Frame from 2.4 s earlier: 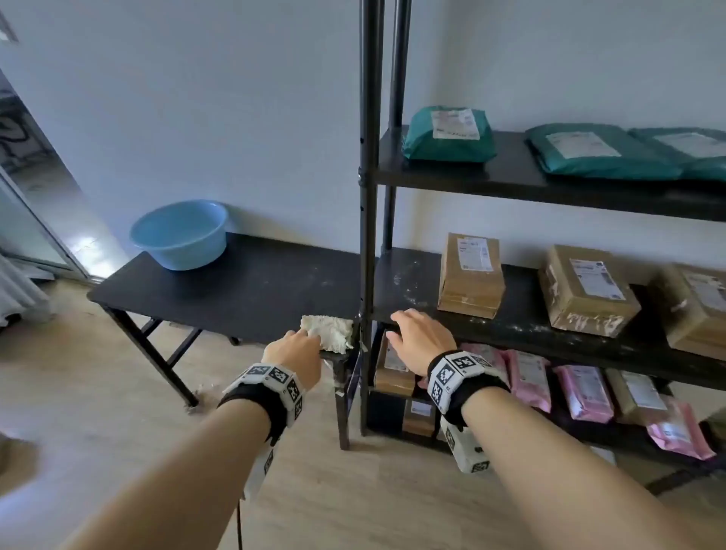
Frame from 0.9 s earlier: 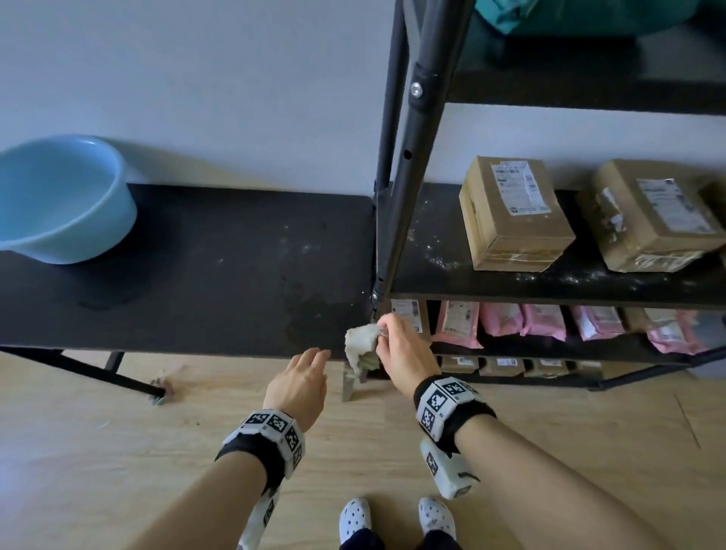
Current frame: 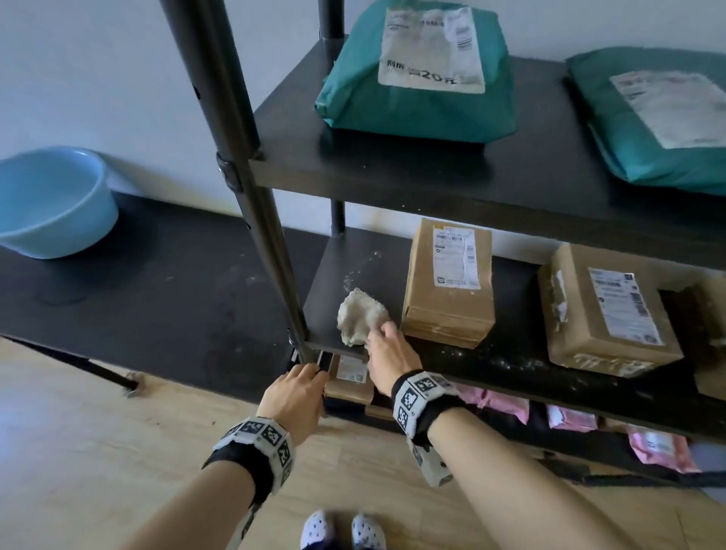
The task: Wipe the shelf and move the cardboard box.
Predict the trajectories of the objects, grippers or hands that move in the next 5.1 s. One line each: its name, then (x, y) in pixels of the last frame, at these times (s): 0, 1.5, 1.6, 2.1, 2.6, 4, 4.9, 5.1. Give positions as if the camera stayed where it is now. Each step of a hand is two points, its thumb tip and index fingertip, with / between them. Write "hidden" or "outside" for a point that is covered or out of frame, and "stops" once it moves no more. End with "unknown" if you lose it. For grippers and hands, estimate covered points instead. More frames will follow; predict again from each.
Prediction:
grey-green cloth: (361, 316) (360, 260) (357, 265) (355, 297) (368, 254) (384, 321) (436, 356) (419, 352)
cardboard box with yellow-marked label: (449, 281) (449, 281) (449, 281) (449, 281) (449, 281) (449, 281) (460, 272) (446, 265)
left hand: (318, 396)/(327, 380) (293, 376)/(308, 357) (297, 376)/(311, 358) (325, 359)/(330, 346) (313, 378)/(326, 353) (345, 360)/(358, 343) (453, 325)/(502, 301) (433, 310)/(487, 287)
right hand: (377, 351)/(372, 331) (353, 289)/(358, 263) (353, 300)/(353, 273) (350, 330)/(346, 306) (352, 281)/(361, 260) (370, 350)/(379, 322) (403, 384)/(390, 351) (406, 380)/(391, 343)

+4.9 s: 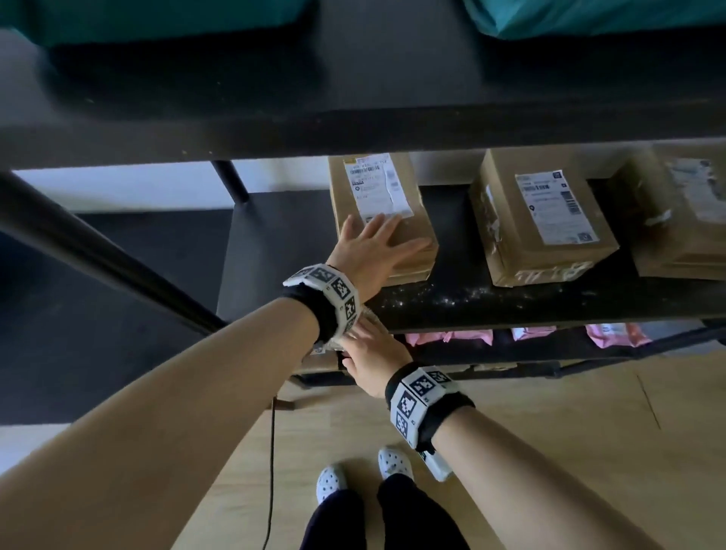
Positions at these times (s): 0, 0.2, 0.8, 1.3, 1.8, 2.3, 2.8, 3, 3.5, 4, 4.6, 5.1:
grey-green cloth: (361, 322) (340, 324) (398, 294) (359, 302) (359, 302) (372, 299) (417, 265) (382, 289) (428, 293) (406, 248) (425, 241) (449, 266)
cardboard box with yellow-marked label: (382, 215) (366, 211) (345, 208) (335, 212) (300, 215) (282, 218) stops
left hand: (385, 277)/(428, 238) (360, 267)/(410, 226) (326, 236)/(335, 209) (282, 249)/(296, 216) (252, 250)/(253, 228) (271, 280)/(286, 226) (299, 290)/(330, 245) (312, 297)/(345, 266) (336, 329)/(344, 313) (346, 324)/(350, 304) (346, 319)/(349, 300) (374, 328)/(380, 310)
right hand: (347, 354)/(325, 323) (350, 349)/(324, 314) (376, 318)/(392, 288) (361, 281)/(364, 240) (326, 246)/(338, 234) (369, 318)/(375, 289) (405, 285)/(412, 258) (372, 318)/(369, 283) (405, 320)/(404, 281) (381, 284)/(373, 251) (404, 264)/(405, 231) (436, 287)/(431, 257)

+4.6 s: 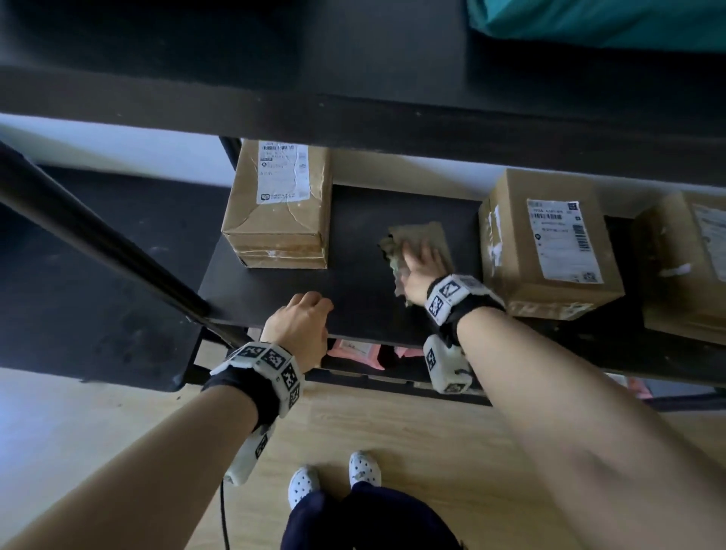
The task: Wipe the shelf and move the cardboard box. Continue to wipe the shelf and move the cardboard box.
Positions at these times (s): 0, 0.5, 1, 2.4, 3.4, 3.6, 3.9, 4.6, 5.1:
grey-green cloth: (419, 254) (439, 284) (439, 319) (436, 326) (436, 326) (436, 326) (428, 326) (562, 326) (567, 266)
cardboard box with torn white tape: (550, 244) (550, 244) (550, 244) (567, 242) (394, 216) (386, 216) stops
left hand: (323, 320)/(332, 301) (351, 335)/(362, 317) (379, 345)/(393, 325) (549, 274)/(525, 246) (351, 228)/(353, 203) (350, 240)/(347, 207) (376, 283)/(393, 261) (462, 332)/(463, 306) (463, 321)/(463, 293)
right hand: (398, 274)/(406, 240) (425, 303)/(427, 271) (423, 333)/(422, 299) (643, 274)/(633, 251) (440, 241)/(443, 219) (429, 247)/(431, 219) (432, 325)/(435, 296) (531, 348)/(538, 304) (555, 281)/(554, 248)

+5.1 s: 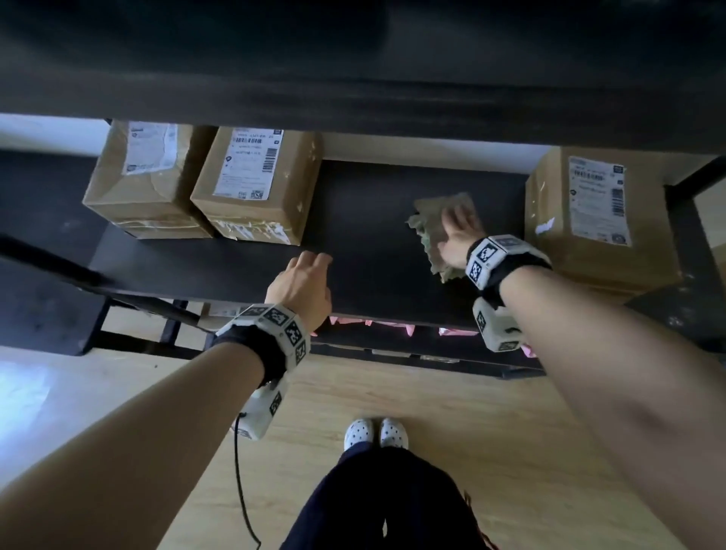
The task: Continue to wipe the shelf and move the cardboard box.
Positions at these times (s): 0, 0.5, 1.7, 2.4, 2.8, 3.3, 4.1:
grey-green cloth: (445, 227) (438, 203) (372, 246) (441, 262) (457, 299) (462, 310) (462, 310)
cardboard box with brown tape: (599, 221) (599, 221) (599, 221) (599, 221) (599, 221) (599, 225) (494, 196)
left hand: (321, 283)/(329, 256) (332, 264)/(336, 238) (332, 281)/(340, 257) (405, 288)/(417, 269) (464, 293)/(465, 277) (568, 249)/(558, 229) (458, 218)/(453, 191)
right hand: (441, 243)/(446, 209) (425, 214)/(438, 184) (362, 265)/(367, 232) (436, 287)/(445, 250) (481, 310)/(479, 270) (683, 256)/(686, 229) (562, 227)/(554, 198)

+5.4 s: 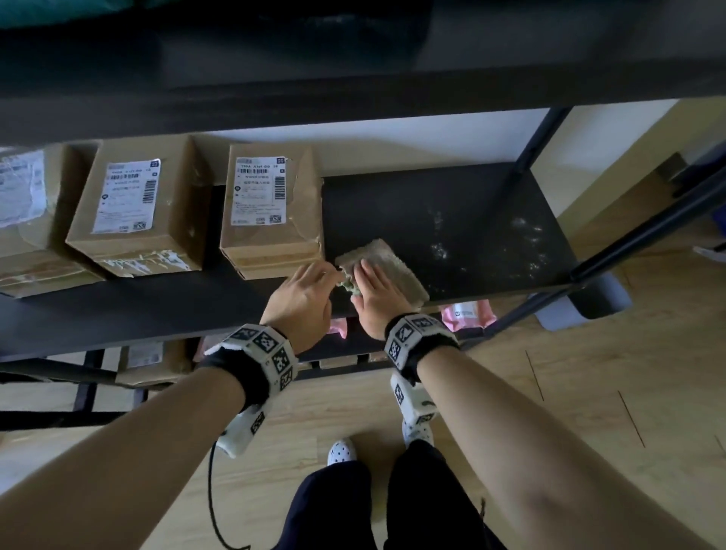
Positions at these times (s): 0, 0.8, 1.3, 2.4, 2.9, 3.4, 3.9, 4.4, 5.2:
grey-green cloth: (381, 272) (461, 215) (458, 202) (462, 261) (476, 232) (435, 200) (443, 223) (513, 235) (375, 284)
left hand: (319, 300)/(342, 280) (366, 268)/(366, 257) (387, 261)/(390, 254) (440, 263)/(439, 253) (416, 260)/(415, 249) (414, 242)/(417, 235) (391, 249)/(392, 242) (423, 272)/(422, 264) (299, 346)/(307, 332)
right hand: (356, 294)/(360, 262) (448, 224)/(449, 203) (457, 212)/(454, 187) (470, 285)/(458, 248) (483, 249)/(473, 222) (449, 214)/(437, 195) (440, 244)/(425, 215) (515, 256)/(513, 220) (384, 310)/(352, 279)

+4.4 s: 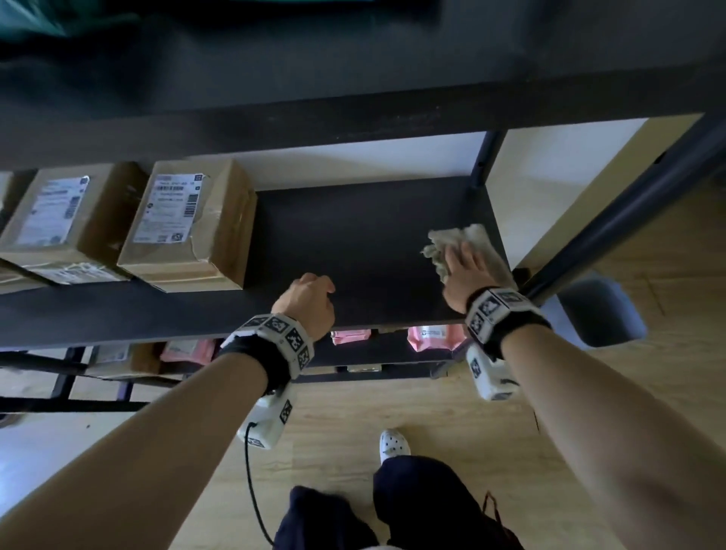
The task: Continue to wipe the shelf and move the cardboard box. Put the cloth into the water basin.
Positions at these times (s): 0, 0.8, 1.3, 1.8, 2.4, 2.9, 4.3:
grey-green cloth: (465, 255) (281, 308) (273, 308) (203, 320) (45, 386) outside outside
left hand: (325, 296)/(333, 287) (188, 365)/(207, 350) (202, 357)/(219, 345) (142, 365)/(163, 351) outside outside outside
right hand: (447, 281)/(451, 241) (285, 333)/(257, 299) (301, 336)/(274, 301) (237, 347)/(212, 326) (52, 378)/(58, 370) outside outside

